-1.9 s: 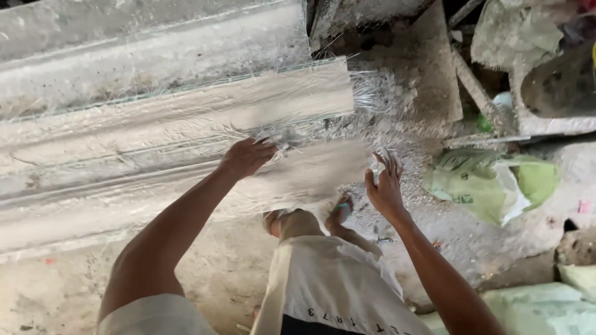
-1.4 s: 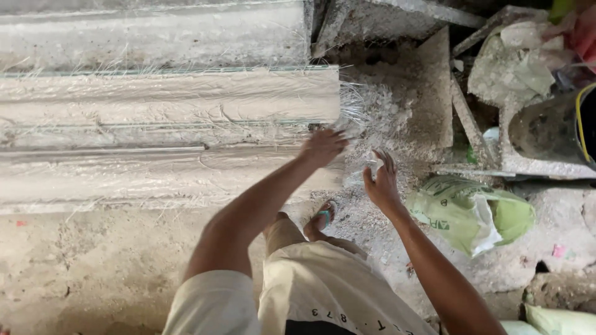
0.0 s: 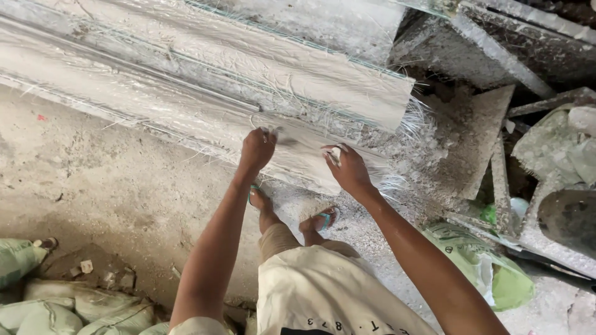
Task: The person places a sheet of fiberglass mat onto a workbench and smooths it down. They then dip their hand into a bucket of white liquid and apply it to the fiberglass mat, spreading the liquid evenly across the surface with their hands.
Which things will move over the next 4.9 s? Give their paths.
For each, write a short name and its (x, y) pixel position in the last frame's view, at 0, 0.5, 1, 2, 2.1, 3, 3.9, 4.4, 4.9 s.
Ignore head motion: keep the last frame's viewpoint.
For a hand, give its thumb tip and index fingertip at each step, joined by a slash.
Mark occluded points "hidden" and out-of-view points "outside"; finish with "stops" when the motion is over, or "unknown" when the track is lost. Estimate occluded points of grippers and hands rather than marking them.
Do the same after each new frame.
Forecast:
tuft of plaster-coated fiberglass strands: (300, 144) (259, 133) (259, 133) (259, 133) (259, 133) hidden hidden hidden hidden
tuft of white fiberglass strands: (391, 183) (391, 183) (391, 183) (391, 183) (391, 183) (449, 193) (395, 174) (399, 177) (404, 174)
left hand: (273, 131)/(266, 137) (255, 134)/(244, 121) (268, 148)/(264, 133) (281, 149)/(276, 136) (295, 155)/(289, 141) (410, 191)/(412, 184) (386, 191)/(383, 173) (393, 205)/(384, 188) (378, 213)/(363, 196)
right hand: (325, 156)/(326, 148) (309, 161)/(308, 144) (278, 155)/(282, 128) (349, 163)/(368, 143) (371, 169)/(389, 150) (446, 191)/(437, 192) (397, 184)/(398, 166) (396, 179)/(403, 169) (400, 183)/(403, 164)

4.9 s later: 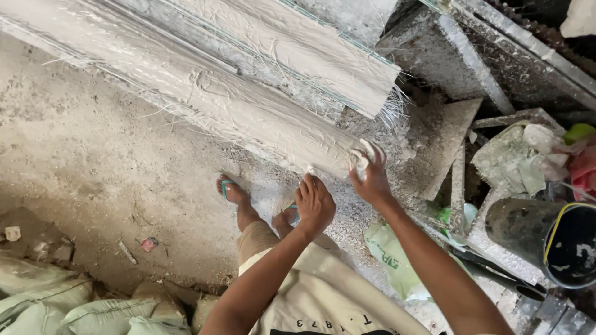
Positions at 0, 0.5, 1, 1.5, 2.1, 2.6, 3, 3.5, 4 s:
left hand: (325, 194)/(314, 177) (306, 180)/(293, 165) (292, 169)/(279, 155) (282, 166)/(270, 152) (269, 161)/(257, 149) (226, 150)/(214, 142) (217, 150)/(206, 137) (218, 159)/(211, 144) (204, 149)/(194, 132)
right hand: (350, 169)/(355, 150) (310, 166)/(304, 136) (290, 148)/(277, 125) (275, 145)/(262, 117) (263, 140)/(247, 117) (220, 132)/(203, 111) (201, 132)/(185, 106) (193, 115)/(180, 81) (222, 142)/(207, 109)

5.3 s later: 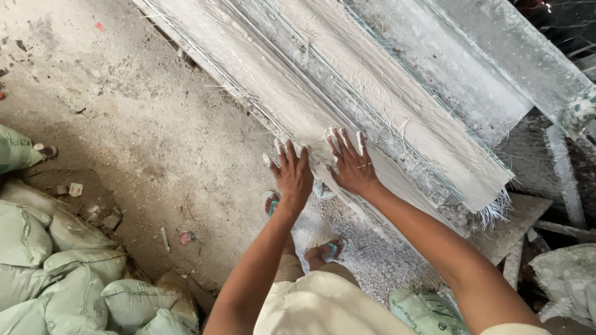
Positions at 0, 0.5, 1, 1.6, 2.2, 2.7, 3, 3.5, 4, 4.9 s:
left hand: (306, 165)/(307, 150) (292, 147)/(287, 129) (246, 93)/(239, 76) (156, 12)/outside outside outside outside outside outside outside
right hand: (329, 165)/(330, 135) (304, 122)/(297, 97) (245, 71)/(240, 40) outside outside outside outside outside outside outside

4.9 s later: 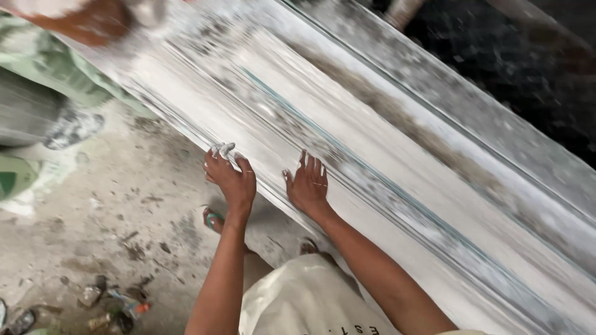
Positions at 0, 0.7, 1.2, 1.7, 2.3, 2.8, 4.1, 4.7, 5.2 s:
left hand: (241, 159)/(228, 148) outside/(428, 319) outside outside outside outside outside outside outside
right hand: (285, 173)/(305, 152) (506, 332)/(525, 309) outside outside outside outside outside outside outside

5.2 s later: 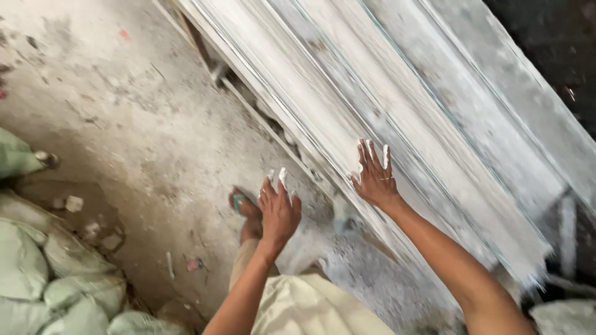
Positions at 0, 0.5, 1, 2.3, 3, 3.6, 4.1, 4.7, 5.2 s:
left hand: (294, 196)/(277, 175) (149, 98)/(123, 79) (83, 17)/(50, 1) outside outside outside outside (261, 9)/(273, 22) (301, 33)/(313, 47)
right hand: (349, 175)/(361, 144) (240, 52)/(235, 20) outside outside outside outside outside outside (265, 32)/(289, 36)

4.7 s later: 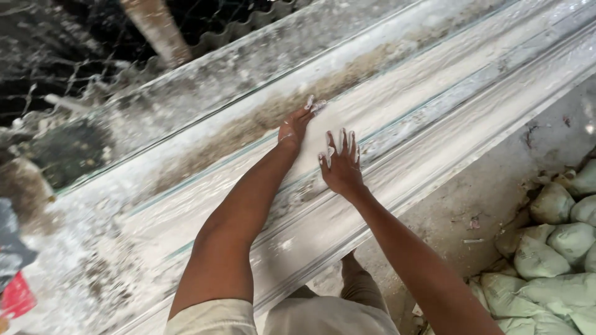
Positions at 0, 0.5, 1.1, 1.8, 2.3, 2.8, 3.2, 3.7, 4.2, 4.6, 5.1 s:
left hand: (298, 124)/(314, 111) (337, 79)/(348, 69) (443, 20)/(444, 20) outside outside outside outside outside outside outside outside
right hand: (321, 156)/(330, 132) (407, 95)/(418, 69) (509, 40)/(523, 16) outside outside outside outside outside outside outside outside

